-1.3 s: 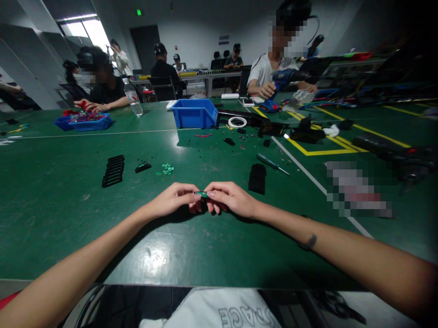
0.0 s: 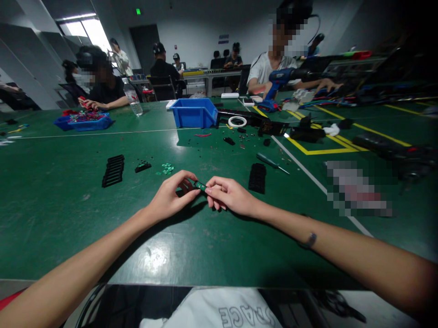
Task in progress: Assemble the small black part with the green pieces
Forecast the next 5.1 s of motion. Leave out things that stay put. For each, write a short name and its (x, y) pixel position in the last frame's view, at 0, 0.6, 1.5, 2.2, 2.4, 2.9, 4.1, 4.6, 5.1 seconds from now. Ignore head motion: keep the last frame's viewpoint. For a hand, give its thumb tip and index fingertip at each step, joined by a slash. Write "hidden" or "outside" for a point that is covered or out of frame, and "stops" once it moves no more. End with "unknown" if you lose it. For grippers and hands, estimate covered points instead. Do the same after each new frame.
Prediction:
small black plastic housing: (198, 185) (200, 191) (202, 191) (202, 192) (202, 195) (200, 187) (197, 187) (195, 187) (193, 184)
small green circuit board: (201, 187) (201, 190) (202, 193) (202, 194) (203, 197) hidden hidden hidden (220, 217)
left hand: (199, 192)/(198, 181) (201, 196)/(202, 191) (203, 198)/(204, 189) (204, 197)/(201, 192) (204, 200)/(200, 194) (200, 193)/(196, 190) (197, 187)/(193, 188) (195, 187)/(193, 186) (192, 180)/(192, 182)
right hand: (205, 190)/(207, 194) (206, 188)/(205, 194) (204, 199)/(203, 194) (204, 199)/(201, 198) (204, 200)/(202, 197) (204, 196)/(200, 188) outside outside (220, 221)/(219, 219)

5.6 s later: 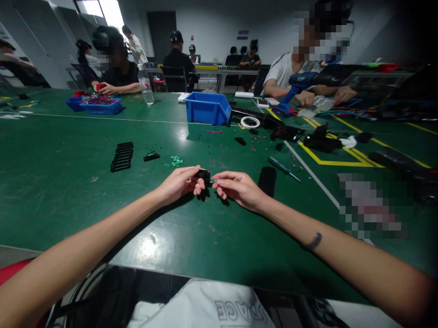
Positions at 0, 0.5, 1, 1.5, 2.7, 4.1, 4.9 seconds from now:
small black plastic housing: (203, 174) (206, 178) (208, 178) (211, 181) (210, 182) stops
left hand: (202, 168)/(209, 174) (206, 174)/(210, 181) (206, 174)/(214, 177) (207, 177)/(216, 179) (211, 187)/(216, 181) (212, 191)/(218, 183) (213, 191)/(220, 184)
right hand: (218, 183)/(213, 179) (218, 179)/(215, 182) (219, 180)/(216, 180) (220, 178)/(218, 178) (220, 179)/(217, 170) (216, 181)/(217, 182) (215, 182)/(216, 183)

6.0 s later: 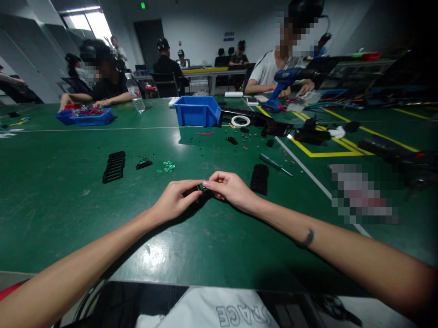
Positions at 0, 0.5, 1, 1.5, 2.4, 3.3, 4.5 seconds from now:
right hand: (204, 184)/(210, 187) (206, 183)/(210, 188) (206, 184)/(210, 188) (203, 185)/(209, 190) (203, 187)/(210, 185) (206, 192)/(206, 188) (204, 197)/(207, 193)

